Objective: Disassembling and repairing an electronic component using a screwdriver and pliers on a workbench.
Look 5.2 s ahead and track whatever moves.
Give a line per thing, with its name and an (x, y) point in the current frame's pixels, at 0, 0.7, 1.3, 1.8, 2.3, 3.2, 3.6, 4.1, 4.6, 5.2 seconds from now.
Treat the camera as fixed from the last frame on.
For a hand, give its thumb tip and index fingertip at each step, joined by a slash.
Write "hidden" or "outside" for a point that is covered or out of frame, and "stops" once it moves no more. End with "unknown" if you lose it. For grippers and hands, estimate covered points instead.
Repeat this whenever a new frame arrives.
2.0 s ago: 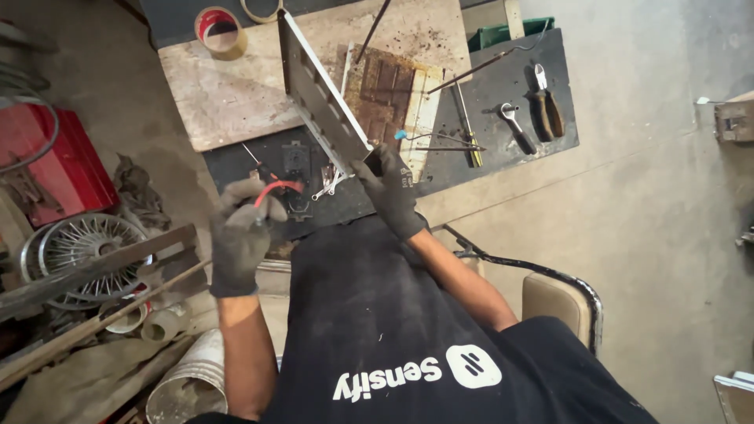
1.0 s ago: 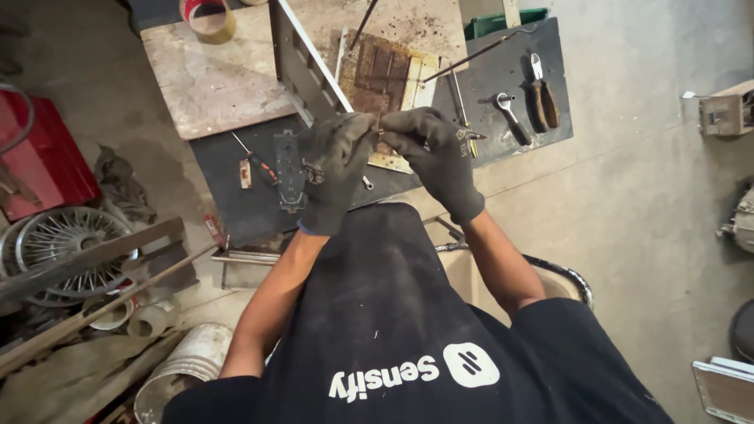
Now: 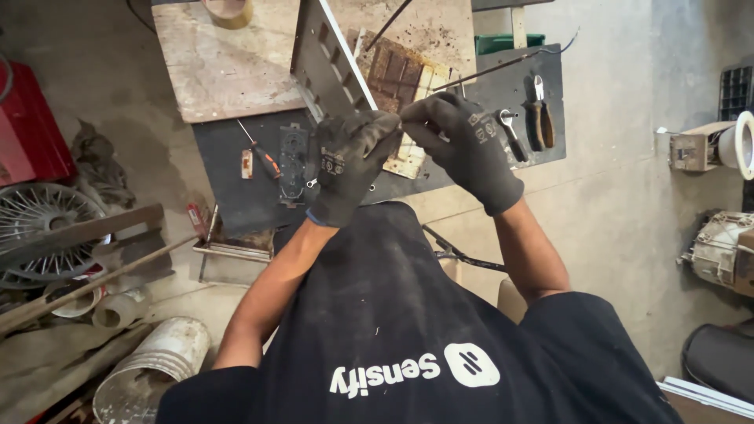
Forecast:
red wire with blue connector: hidden hidden (407, 98) (390, 136) (369, 144) (375, 129) (373, 131) (374, 131) (379, 118) (330, 111)
left hand: (402, 135)/(395, 124) (387, 132)/(407, 131) (399, 152)/(406, 141) (390, 174)/(392, 156) (379, 154)/(366, 144) (389, 127)/(381, 126) (394, 126)/(390, 128) (393, 132)/(375, 128) (398, 132)/(372, 126) (328, 133)/(314, 130)
right hand: (404, 127)/(405, 120) (401, 134)/(408, 123) (403, 153)/(411, 155) (394, 168)/(391, 164) (438, 175)/(421, 124) (411, 141)/(401, 132) (401, 141)/(393, 130) (392, 144)/(385, 134) (395, 137)/(391, 125) (383, 132)/(375, 111)

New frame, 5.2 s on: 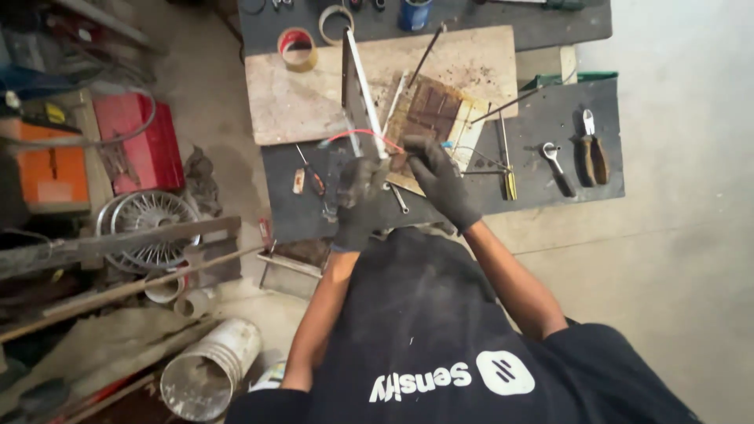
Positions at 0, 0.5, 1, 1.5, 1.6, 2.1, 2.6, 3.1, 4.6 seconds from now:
slotted metal side panel: (362, 100) (214, 90) (153, 286) (272, 279) (275, 270) (264, 254) (283, 268) (294, 265) (298, 267)
left hand: (362, 152)/(349, 149) (192, 155)/(184, 153) (157, 292)/(155, 292) (277, 284)/(274, 287) (282, 275)/(280, 279) (284, 269)/(283, 274) (294, 292)/(297, 295) (296, 284)/(303, 289) (292, 286)/(295, 288)
right hand: (410, 153)/(405, 135) (394, 194)/(397, 196) (320, 250)/(325, 248) (321, 259)/(327, 255) (324, 256)/(330, 252) (351, 251)/(357, 247) (406, 245)/(410, 235) (434, 262)/(436, 257) (440, 250)/(442, 244)

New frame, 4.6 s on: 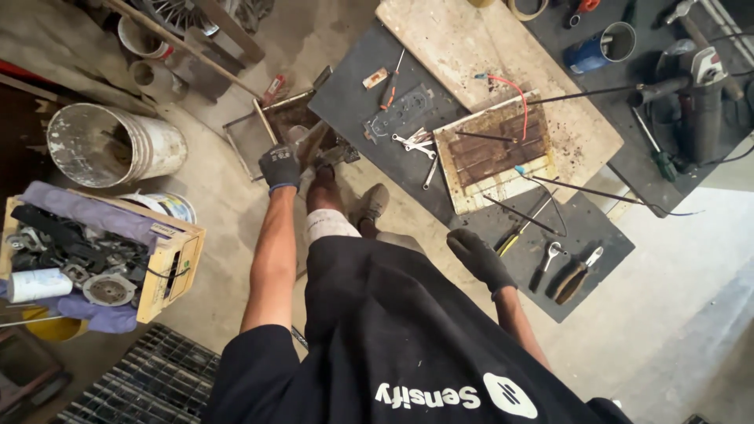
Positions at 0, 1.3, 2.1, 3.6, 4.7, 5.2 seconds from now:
slotted metal side panel: (309, 144) (317, 116) hidden hidden hidden hidden
rusty panel with heating rods: (495, 152) (495, 152) (495, 152) (467, 212) (453, 196) (470, 197)
red wire with blue connector: (518, 92) (518, 92) (518, 92) (670, 22) (621, 20) hidden
left hand: (290, 153)/(289, 157) (318, 170)/(309, 173) (480, 112)/(479, 115) (582, 104)/(572, 110) (458, 189)/(457, 185) (481, 175)/(463, 177)
right hand: (444, 240)/(445, 238) (439, 233)/(440, 234) (536, 202)/(543, 197) (641, 159)/(633, 153) (598, 205)/(618, 186) (511, 186)/(514, 173)

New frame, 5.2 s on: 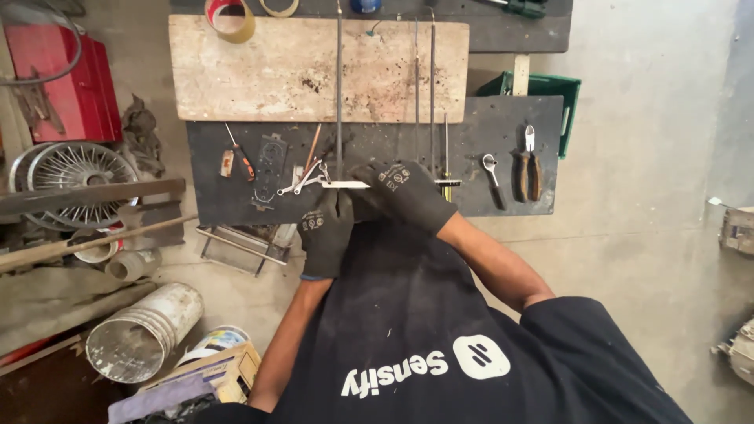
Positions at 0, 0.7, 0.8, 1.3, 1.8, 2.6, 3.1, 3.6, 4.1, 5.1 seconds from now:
rusty panel with heating rods: (383, 188) (368, 155) (374, 146) (383, 145) (371, 129) (373, 127) (380, 120) (379, 122) (376, 123) (372, 127)
left hand: (343, 193)/(340, 199) (354, 170)/(345, 170) (344, 172)/(335, 167) (313, 146)/(329, 142) (327, 131)/(338, 128) (320, 129)/(319, 121) (335, 127)/(325, 114) (329, 116)/(330, 125) (323, 123)/(322, 122) (324, 122)/(324, 131)
right hand: (360, 193)/(357, 177) (392, 154)/(390, 142) (401, 141)/(398, 120) (430, 141)/(440, 140) (419, 133)/(420, 132) (391, 128)/(402, 94) (345, 121)/(339, 103) (346, 121)/(336, 106) (340, 124)/(337, 112) (337, 136)/(328, 114)

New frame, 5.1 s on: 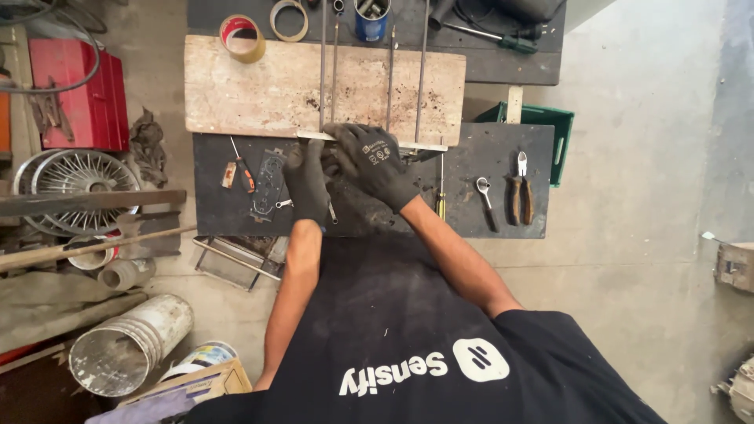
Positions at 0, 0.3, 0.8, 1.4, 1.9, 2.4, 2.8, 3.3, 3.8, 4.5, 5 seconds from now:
left hand: (324, 139)/(324, 147) (324, 143)/(324, 149) (323, 140)/(327, 143) (329, 137)/(333, 143) (327, 136)/(335, 142) (316, 138)/(323, 134) (321, 138)/(323, 133) (331, 140)/(335, 142) (323, 133)/(328, 145) (325, 138)/(326, 149) (296, 131)/(289, 134)
right hand: (335, 151)/(328, 131) (337, 153)/(328, 133) (339, 152)/(333, 133) (340, 138)/(336, 122) (340, 134)/(337, 121) (353, 135)/(331, 121) (350, 141)/(330, 125) (354, 140)/(333, 124) (352, 144)/(350, 150) (337, 130)/(329, 150) (408, 173)/(420, 179)

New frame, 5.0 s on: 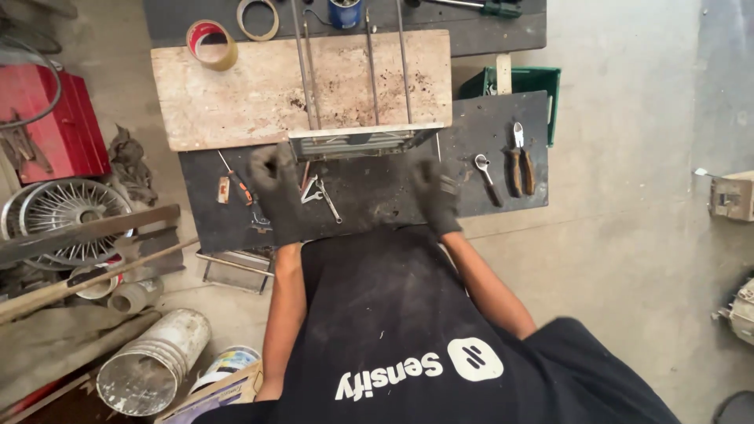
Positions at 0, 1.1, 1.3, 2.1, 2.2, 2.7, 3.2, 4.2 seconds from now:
rusty panel with heating rods: (365, 140) (377, 149) stops
yellow-handled screwdriver: (439, 159) (343, 231) (344, 227) (352, 199) (351, 197) (347, 199) (352, 190) (373, 170)
left hand: (285, 146)/(278, 149) (324, 171)/(320, 155) (323, 162)/(320, 153) (326, 157)/(333, 148) (326, 157)/(332, 147) (320, 161)/(326, 150) (329, 162)/(335, 149) (312, 162)/(313, 132)
right hand: (405, 169)/(417, 171) (343, 249)/(353, 241) (349, 249)/(356, 231) (365, 228)/(366, 210) (365, 227)/(365, 210) (361, 233)/(363, 222) (367, 212)/(368, 202) (384, 185)/(374, 165)

